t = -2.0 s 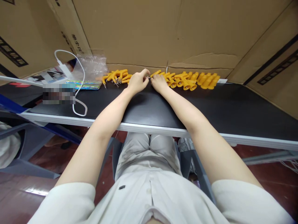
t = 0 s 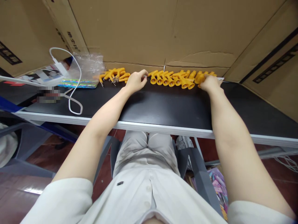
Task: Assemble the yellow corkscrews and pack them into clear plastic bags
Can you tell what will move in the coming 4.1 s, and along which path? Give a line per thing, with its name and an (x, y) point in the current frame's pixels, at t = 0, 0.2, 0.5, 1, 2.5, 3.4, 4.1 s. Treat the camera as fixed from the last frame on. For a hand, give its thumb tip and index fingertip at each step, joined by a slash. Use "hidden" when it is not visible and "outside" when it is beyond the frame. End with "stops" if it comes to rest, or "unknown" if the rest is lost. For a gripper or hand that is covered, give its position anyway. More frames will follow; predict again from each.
yellow T-handle with metal screw: hidden hidden hidden (124, 69) (129, 69) (141, 82) (132, 69)
yellow corkscrew sleeve: (200, 79) (200, 79) (199, 80) (199, 79) hidden (155, 92) (150, 92)
left hand: (145, 79)/(148, 77) (141, 75)/(141, 72) (130, 80)/(121, 76) (126, 72)/(121, 74) (127, 63)/(128, 61) (137, 68)/(137, 73) (119, 66)/(124, 68)

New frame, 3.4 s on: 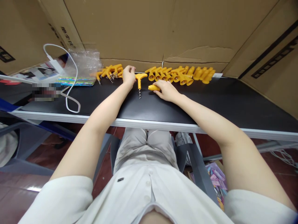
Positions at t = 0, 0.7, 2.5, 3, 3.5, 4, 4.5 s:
yellow T-handle with metal screw: (140, 78) (130, 66) (129, 64) (140, 67) (142, 73) (145, 79) (145, 78)
yellow corkscrew sleeve: (154, 88) (149, 89) (148, 88) (159, 76) (164, 78) stops
left hand: (135, 64)/(135, 70) (116, 62)/(122, 64) (131, 41)/(139, 64) (132, 52)/(138, 62) unknown
right hand: (154, 92)/(152, 88) (147, 92)/(145, 88) (143, 92)/(145, 90) (152, 76)/(156, 78) (158, 81)/(161, 79) (158, 86)/(156, 76) (160, 86)/(160, 73)

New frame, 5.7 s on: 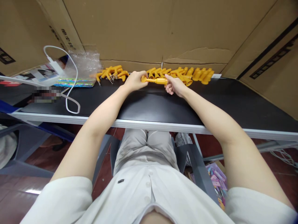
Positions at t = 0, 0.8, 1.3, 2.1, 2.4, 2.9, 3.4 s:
right hand: (159, 70)/(164, 83) (158, 77)/(164, 82) (161, 72)/(162, 82) (158, 73)/(162, 83) (158, 86)/(163, 78) (156, 79)/(165, 81) (158, 75)/(165, 80)

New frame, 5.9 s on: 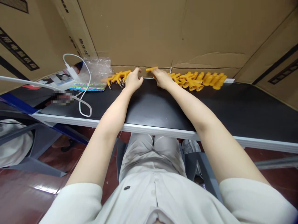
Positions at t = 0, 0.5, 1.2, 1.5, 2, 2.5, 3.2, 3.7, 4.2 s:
yellow T-handle with metal screw: (152, 70) (155, 75) stops
yellow corkscrew sleeve: (155, 76) (155, 80) stops
left hand: (141, 79)/(142, 73) (143, 81)/(145, 73) (145, 81)/(146, 75) (144, 81)/(146, 76) (144, 83)/(146, 79) stops
right hand: (155, 76)/(150, 73) (153, 83)/(150, 81) (163, 89)/(156, 83) (185, 77)/(179, 69) (203, 76)/(203, 70) (197, 80)/(192, 77) (199, 82)/(199, 73) (198, 80)/(196, 71) (200, 82)/(199, 72)

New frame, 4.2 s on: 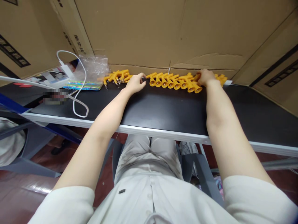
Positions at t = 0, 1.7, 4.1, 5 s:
yellow T-handle with metal screw: (105, 80) (105, 80) (108, 80) (138, 80)
left hand: (143, 84)/(146, 79) (144, 84)/(146, 79) (112, 79)/(110, 78) (139, 69)/(135, 72)
right hand: (198, 83)/(197, 73) (216, 73)/(212, 70) (209, 87)/(207, 82) unknown

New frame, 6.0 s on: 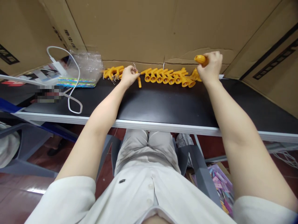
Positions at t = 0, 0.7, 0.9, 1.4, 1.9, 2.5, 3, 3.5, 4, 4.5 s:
yellow T-handle with metal screw: (139, 78) (137, 78) (138, 79) (139, 84) (139, 82) (141, 79) (142, 79) (145, 80) stops
yellow corkscrew sleeve: (201, 60) (180, 68) (179, 69) (178, 71) (175, 72) (166, 79) (164, 80) (162, 80) (163, 79) (165, 80)
left hand: (138, 77)/(135, 73) (138, 77)/(137, 73) (139, 81)/(137, 78) (137, 83)/(140, 83) (140, 86)/(140, 82) (143, 83)/(143, 78) (144, 83)/(145, 79) (148, 83)/(148, 81) stops
right hand: (199, 66)/(201, 58) (172, 72)/(180, 67) (171, 71)/(178, 68) (172, 73)/(176, 67) (170, 75)/(176, 70) (166, 85)/(169, 77) (164, 86)/(167, 77) (162, 76)/(166, 80) (164, 75)/(167, 81) (165, 73)/(167, 82)

